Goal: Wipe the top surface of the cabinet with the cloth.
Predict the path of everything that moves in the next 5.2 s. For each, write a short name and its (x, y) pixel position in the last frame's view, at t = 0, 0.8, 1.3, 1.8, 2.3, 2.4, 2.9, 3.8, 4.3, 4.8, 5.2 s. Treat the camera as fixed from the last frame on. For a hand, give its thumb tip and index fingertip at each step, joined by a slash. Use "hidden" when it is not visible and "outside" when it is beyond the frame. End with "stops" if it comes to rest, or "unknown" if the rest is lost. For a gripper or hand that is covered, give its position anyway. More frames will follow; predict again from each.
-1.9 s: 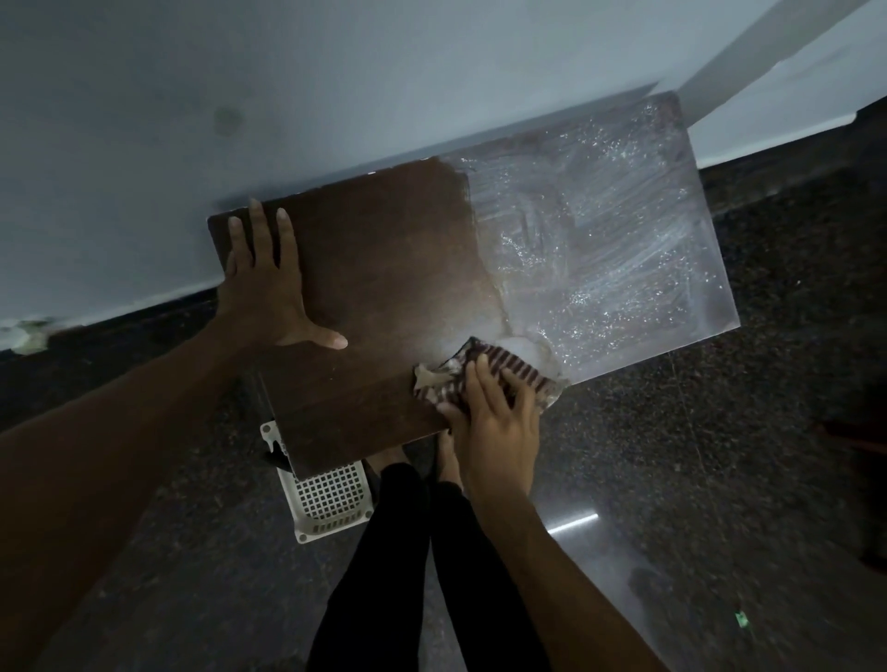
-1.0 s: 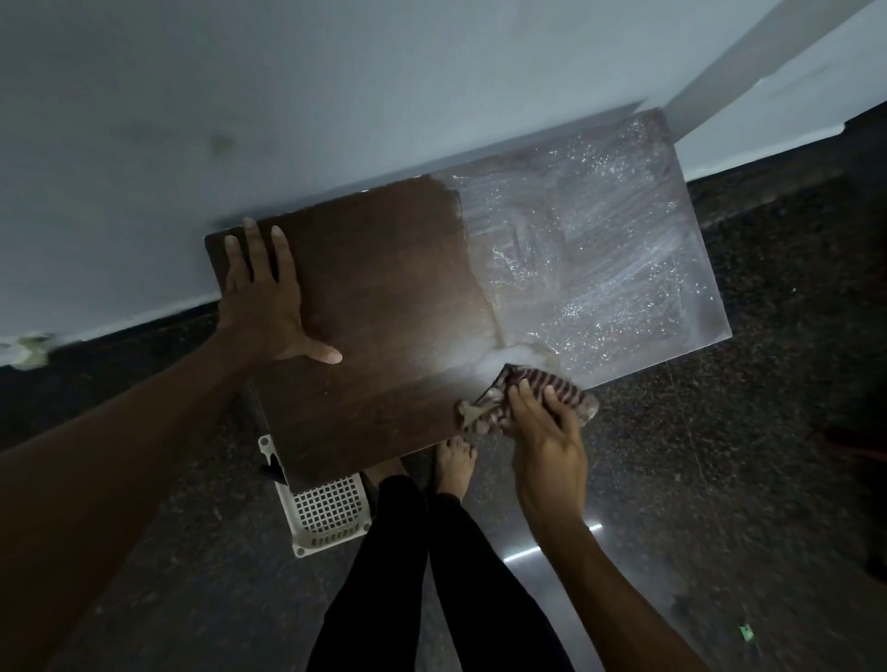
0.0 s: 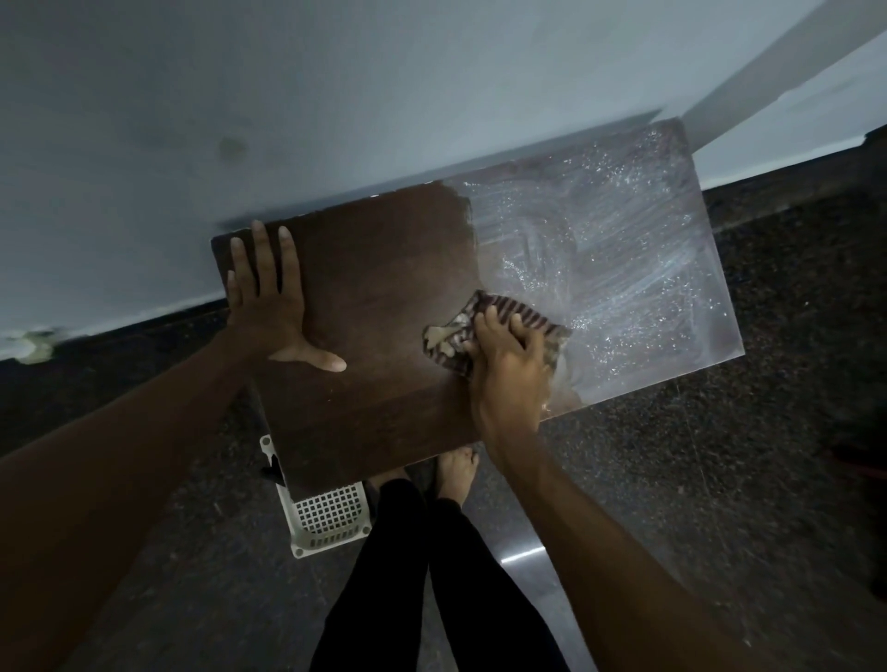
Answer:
brown striped cloth: (493, 333) (469, 343) (527, 320) (512, 362) (485, 331) (457, 350) (529, 254) (521, 275) (501, 200) (443, 227) (517, 192)
left hand: (353, 377)/(285, 235) (367, 365)/(289, 235) (374, 349)/(287, 231) stops
right hand: (479, 345)/(479, 321) (455, 362)/(452, 334) (519, 322)/(520, 304) (501, 382)/(499, 347) (470, 349)/(475, 321) (439, 377)/(443, 342) (531, 254)/(537, 246) (524, 287)/(525, 265) (507, 196)/(505, 188) (451, 240)/(444, 225) (526, 183)/(525, 180)

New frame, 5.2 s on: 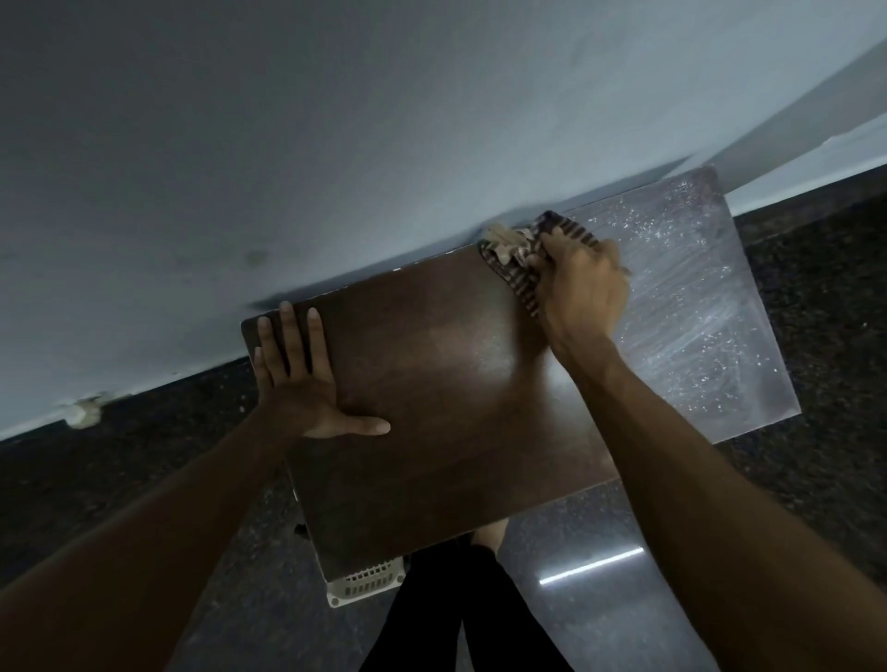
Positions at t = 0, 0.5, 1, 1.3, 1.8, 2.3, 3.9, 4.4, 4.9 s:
brown striped cloth: (541, 258) (447, 298) (533, 292) (561, 380) (567, 349) (597, 304) (575, 407) (599, 428) (623, 448)
right hand: (549, 250)/(549, 244) (459, 316)/(447, 293) (542, 306)/(534, 283) (572, 404)/(560, 365) (572, 361)/(569, 334) (610, 296)/(605, 289) (577, 419)/(577, 390) unknown

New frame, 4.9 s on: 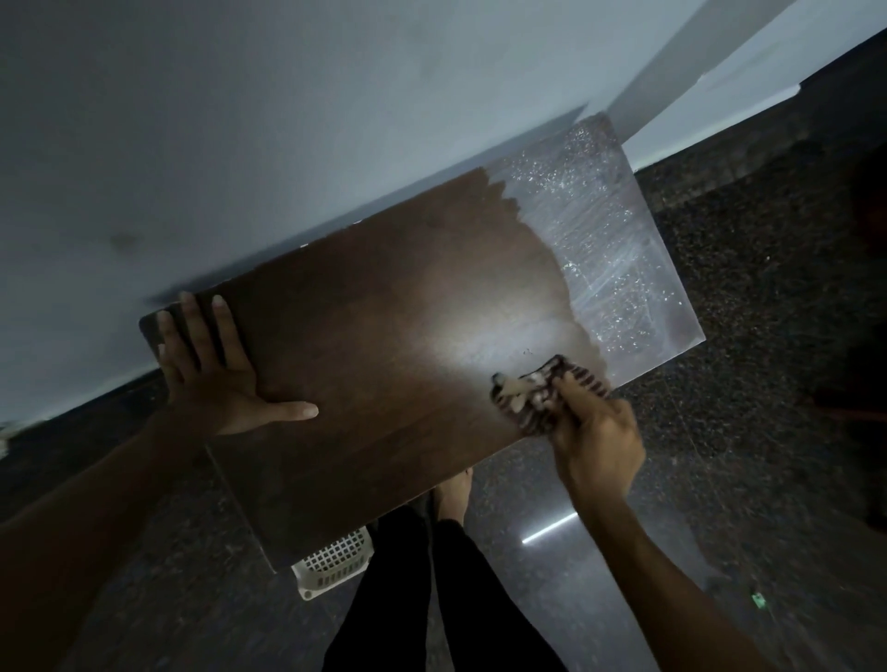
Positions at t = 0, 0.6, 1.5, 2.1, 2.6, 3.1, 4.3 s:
brown striped cloth: (549, 394) (387, 405) (302, 488) (313, 421) (512, 286) (471, 284) (464, 206)
left hand: (327, 412)/(219, 292) (320, 417)/(209, 295) (215, 485)/(206, 352) (289, 340)/(294, 290) (405, 401)/(362, 277) (409, 407)/(360, 277) (412, 405)/(360, 277)
right hand: (559, 410)/(563, 382) (385, 443)/(367, 398) (282, 531)/(284, 520) (301, 448)/(289, 430) (530, 293)/(514, 268) (479, 308)/(460, 269) (475, 208)/(464, 185)

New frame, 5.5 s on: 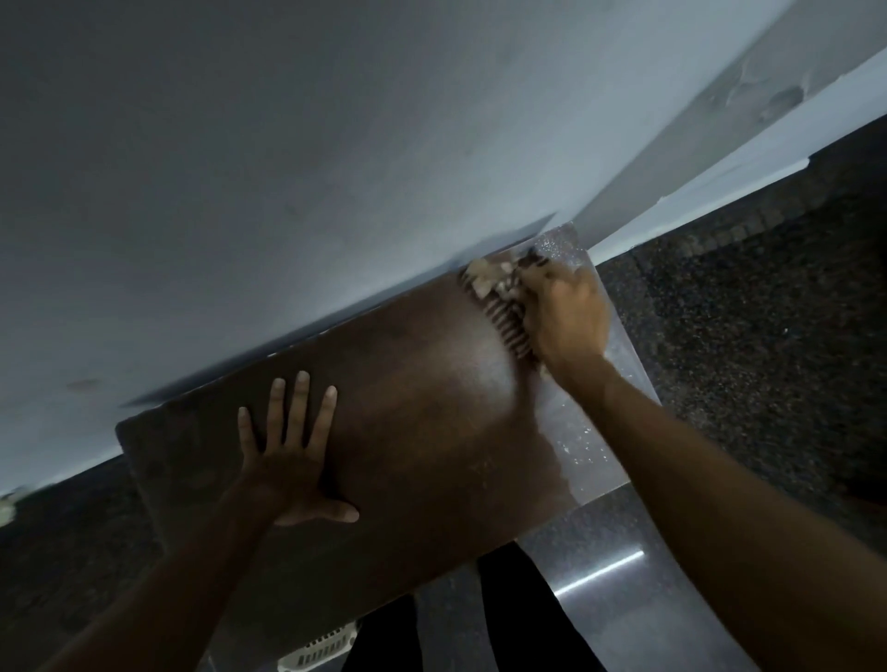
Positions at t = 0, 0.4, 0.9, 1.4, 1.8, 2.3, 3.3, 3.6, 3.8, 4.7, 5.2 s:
brown striped cloth: (513, 294) (466, 331) (555, 253) (538, 268) (454, 319) (548, 258) (588, 355) (567, 327) (555, 391) (558, 271) (506, 429)
right hand: (533, 289)/(527, 275) (474, 336)/(466, 307) (579, 236)/(571, 237) (563, 258)/(555, 248) (465, 337)/(456, 309) (570, 244)/(566, 236) (602, 377)/(589, 340) (560, 337)/(558, 318) (560, 422)/(545, 377) (583, 257)/(575, 267) (505, 460)/(490, 423)

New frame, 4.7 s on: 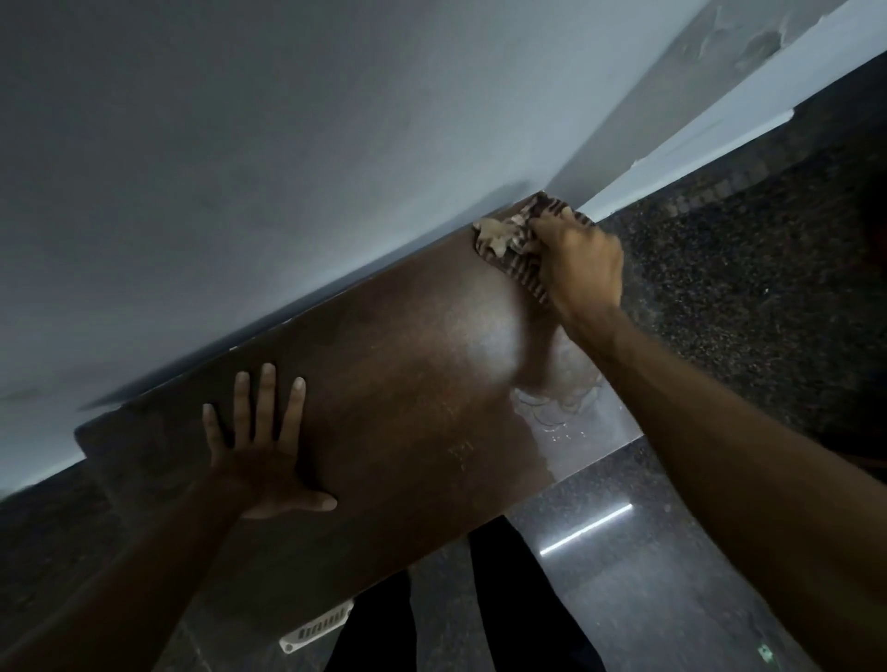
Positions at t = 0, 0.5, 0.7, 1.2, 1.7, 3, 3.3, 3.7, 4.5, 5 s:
brown striped cloth: (529, 245) (482, 411) (509, 345) (374, 439) (313, 358) (260, 470) (183, 452) (374, 547) (417, 474) (441, 296)
left hand: (341, 512)/(283, 382) (341, 512)/(286, 380) (341, 509)/(287, 378) (328, 512)/(281, 389) (136, 499)/(87, 456) (94, 481)/(92, 430) (64, 483)/(65, 431) (214, 480)/(200, 422) (303, 461)/(268, 387) (378, 469)/(311, 362)
right hand: (554, 229)/(547, 240) (482, 442)/(464, 406) (509, 353)/(499, 327) (367, 472)/(351, 441) (313, 367)/(304, 348) (264, 502)/(244, 467) (158, 484)/(144, 451) (377, 562)/(367, 535) (436, 504)/(403, 477) (450, 301)/(430, 277)

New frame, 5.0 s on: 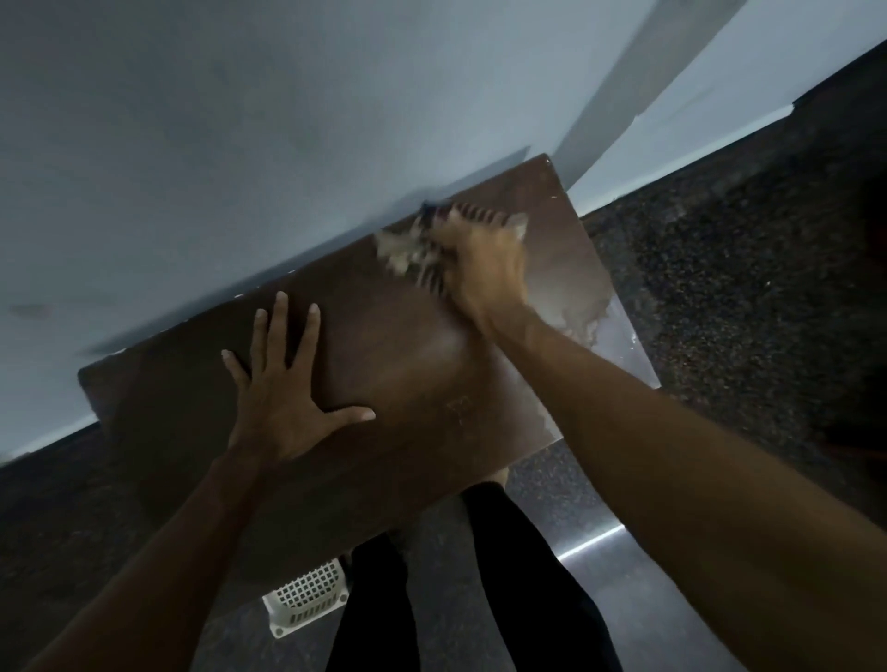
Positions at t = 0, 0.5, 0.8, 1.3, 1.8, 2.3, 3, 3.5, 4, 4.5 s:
brown striped cloth: (443, 247) (542, 202) (500, 306) (586, 291) (589, 351) (495, 371) (562, 245) (624, 352) (493, 384) (610, 369)
left hand: (376, 412)/(314, 311) (390, 444)/(318, 311) stops
right hand: (452, 251)/(432, 229) (567, 204)/(555, 184) (507, 331)/(486, 301) (588, 300)/(578, 274) (592, 372)/(583, 335) (488, 398)/(479, 354) (603, 245)/(590, 244) (634, 358)/(628, 332) (485, 414)/(472, 372) (613, 381)/(611, 353)

